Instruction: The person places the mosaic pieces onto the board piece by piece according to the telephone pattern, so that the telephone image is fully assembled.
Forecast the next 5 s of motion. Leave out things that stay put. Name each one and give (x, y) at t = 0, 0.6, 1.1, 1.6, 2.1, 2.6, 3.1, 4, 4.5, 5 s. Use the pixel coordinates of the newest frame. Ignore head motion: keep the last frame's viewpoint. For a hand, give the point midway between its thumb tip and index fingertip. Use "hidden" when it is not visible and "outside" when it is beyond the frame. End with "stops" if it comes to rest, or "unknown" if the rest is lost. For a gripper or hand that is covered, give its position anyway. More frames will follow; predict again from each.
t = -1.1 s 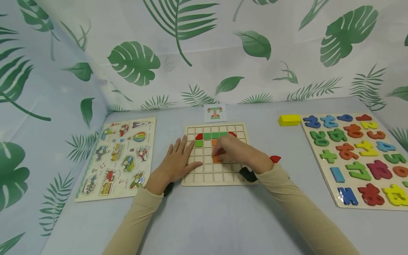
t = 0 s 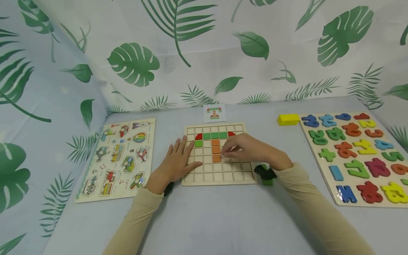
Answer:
red quarter-circle tile: hidden hidden (274, 159) (274, 158) (277, 157) (265, 149) (240, 148) (226, 157) stops
right hand: (230, 156) (273, 156) (278, 162) (279, 160) (281, 160) (270, 151) (245, 148) (230, 156) stops

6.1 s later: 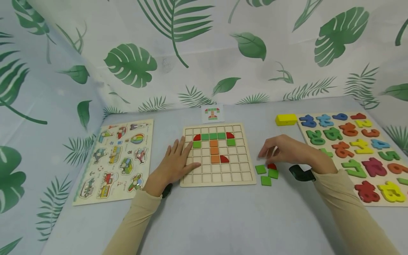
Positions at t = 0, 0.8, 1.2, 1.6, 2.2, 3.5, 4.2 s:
red quarter-circle tile: (272, 166) (273, 163) (269, 158) (268, 157) (256, 151) (206, 158) (207, 161)
right hand: (269, 161) (275, 165) (272, 160) (272, 160) (260, 154) (213, 158) (211, 159)

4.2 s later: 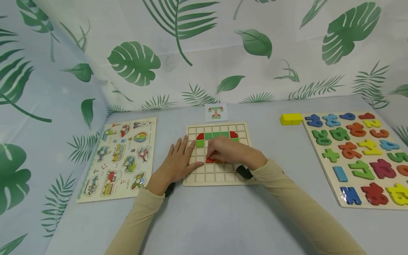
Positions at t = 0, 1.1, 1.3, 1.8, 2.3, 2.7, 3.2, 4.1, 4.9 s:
green square tile: (265, 170) (265, 170) (265, 170) (264, 169) (265, 167) (258, 160) (224, 162) (210, 168) (210, 168)
right hand: (214, 159) (265, 166) (268, 170) (268, 172) (269, 170) (263, 162) (230, 162) (214, 167) (215, 168)

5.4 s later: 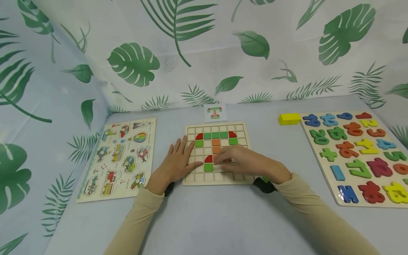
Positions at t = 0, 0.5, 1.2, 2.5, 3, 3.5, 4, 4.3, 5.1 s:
green square tile: (276, 173) (276, 173) (275, 174) (269, 164) (229, 148) (218, 164) stops
right hand: (226, 168) (269, 169) (279, 175) (274, 165) (235, 150) (223, 163) (223, 166) (222, 167) (229, 168)

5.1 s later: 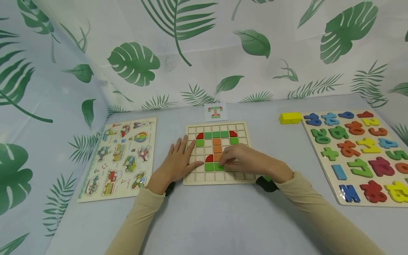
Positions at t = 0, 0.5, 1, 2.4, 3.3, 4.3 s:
green square tile: (269, 181) (269, 181) (269, 180) (267, 175) (233, 161) (228, 167)
right hand: (230, 168) (263, 175) (272, 183) (272, 178) (239, 159) (233, 166)

